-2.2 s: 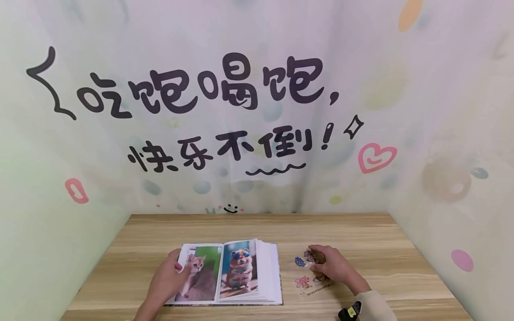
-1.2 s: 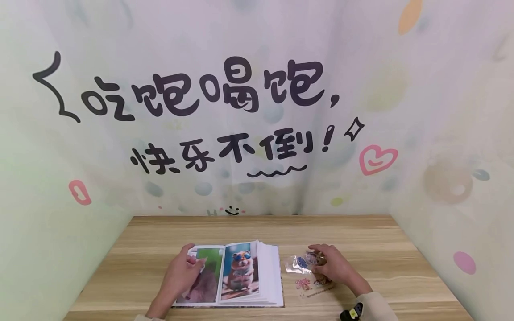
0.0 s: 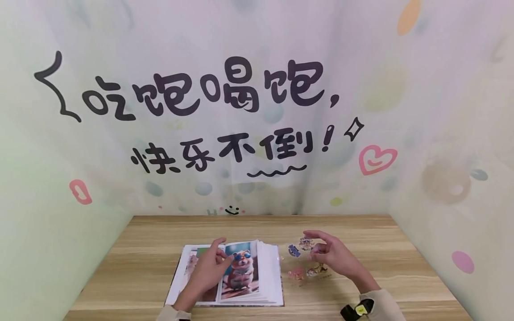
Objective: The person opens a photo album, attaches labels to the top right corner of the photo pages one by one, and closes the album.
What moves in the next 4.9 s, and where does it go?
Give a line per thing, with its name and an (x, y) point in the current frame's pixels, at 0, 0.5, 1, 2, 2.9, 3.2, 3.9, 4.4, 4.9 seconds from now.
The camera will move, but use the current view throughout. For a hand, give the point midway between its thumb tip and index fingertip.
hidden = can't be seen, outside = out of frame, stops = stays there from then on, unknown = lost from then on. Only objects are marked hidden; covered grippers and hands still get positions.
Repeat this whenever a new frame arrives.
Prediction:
clear sticker sheet: (303, 262) (294, 268) (286, 276) (283, 278) (287, 286) (287, 286) (286, 287) (286, 287) (281, 285)
gray and white cartoon sticker: (306, 243) (294, 250) (286, 259) (284, 256) hidden hidden hidden hidden (292, 260)
blue cartoon sticker: (294, 251) (282, 258) (275, 270) (276, 272) (280, 272) (281, 273) (281, 275) stops
left hand: (230, 247) (259, 246) (274, 253) (275, 255) (279, 256) (279, 255) (280, 257) stops
right hand: (305, 244) (293, 252) (284, 260) (281, 260) (280, 261) (281, 261) (280, 265) (286, 260) (294, 255)

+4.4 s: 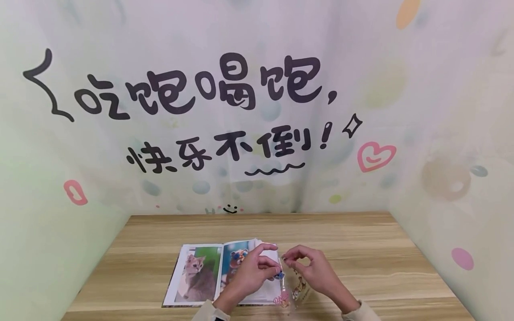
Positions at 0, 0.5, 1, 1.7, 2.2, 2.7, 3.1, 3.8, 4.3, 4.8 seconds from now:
clear sticker sheet: (284, 286) (280, 284) (283, 284) (296, 282) (306, 286) stops
gray and white cartoon sticker: hidden (290, 260) (297, 253) (302, 251) (304, 252) (303, 253) (298, 253) (291, 248) (287, 246) (283, 247)
blue cartoon sticker: (279, 276) (276, 276) (276, 275) (287, 274) (294, 278) stops
left hand: (278, 257) (276, 259) (274, 260) (283, 262) (289, 264) (290, 259) (282, 253) (254, 250) (231, 252) (217, 253)
right hand: (284, 260) (292, 254) (301, 249) (306, 247) (307, 248) (306, 248) (304, 249) (295, 247) (292, 249) (287, 247)

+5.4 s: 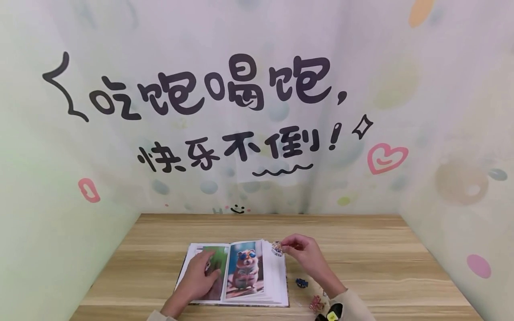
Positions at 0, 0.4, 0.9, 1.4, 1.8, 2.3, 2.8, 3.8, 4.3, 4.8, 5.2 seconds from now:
gray and white cartoon sticker: (277, 249) (251, 247) (224, 244) (220, 243) (219, 245) (220, 248) (220, 251) stops
right hand: (280, 246) (252, 245) (228, 241) (223, 241) (222, 244) (223, 246) (222, 248) (224, 246) (221, 247) (224, 243) (226, 239)

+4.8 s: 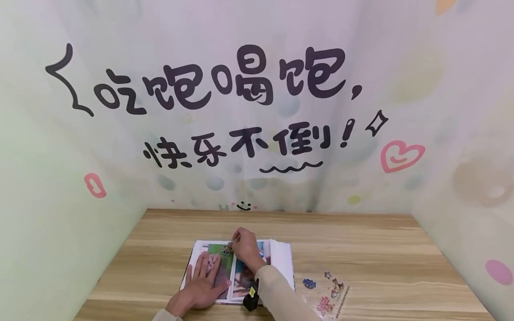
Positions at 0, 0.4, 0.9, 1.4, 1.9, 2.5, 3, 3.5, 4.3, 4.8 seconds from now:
right hand: (230, 242) (232, 238) (236, 237) (254, 239) (280, 241) (306, 251) (312, 263) (317, 262) stops

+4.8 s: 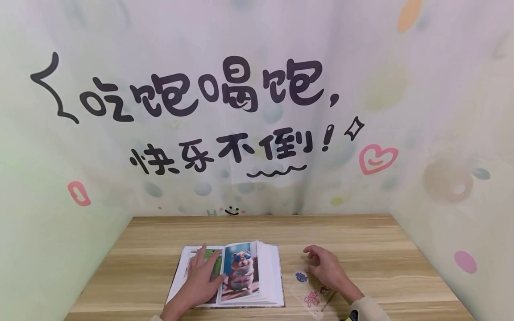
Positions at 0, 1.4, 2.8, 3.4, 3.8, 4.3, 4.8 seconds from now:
clear sticker sheet: (312, 287) (302, 266) (285, 272) (286, 276) stops
blue cartoon sticker: (301, 277) (285, 259) (278, 259) (278, 259) (276, 262) hidden hidden
left hand: (223, 263) (268, 254) (270, 251) (272, 252) stops
right hand: (304, 260) (291, 243) (289, 240) (276, 258) stops

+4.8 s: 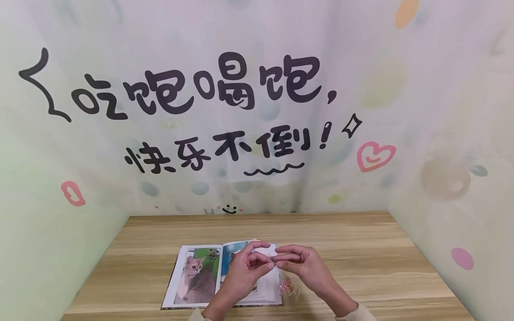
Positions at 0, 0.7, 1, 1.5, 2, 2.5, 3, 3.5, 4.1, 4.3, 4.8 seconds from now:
clear sticker sheet: (284, 280) (286, 281) (287, 281) (290, 284) (292, 284) (292, 284) (290, 277) (295, 282) (306, 285) stops
blue cartoon sticker: hidden (276, 259) (280, 259) (283, 259) (284, 258) (285, 258) (298, 248) stops
left hand: (272, 254) (273, 255) (273, 254) (272, 254) (273, 255) (272, 255) (270, 257) (278, 261) (287, 268) stops
right hand: (275, 257) (278, 257) (280, 256) (283, 254) (287, 252) (288, 251) (301, 243) (301, 245) (297, 247) stops

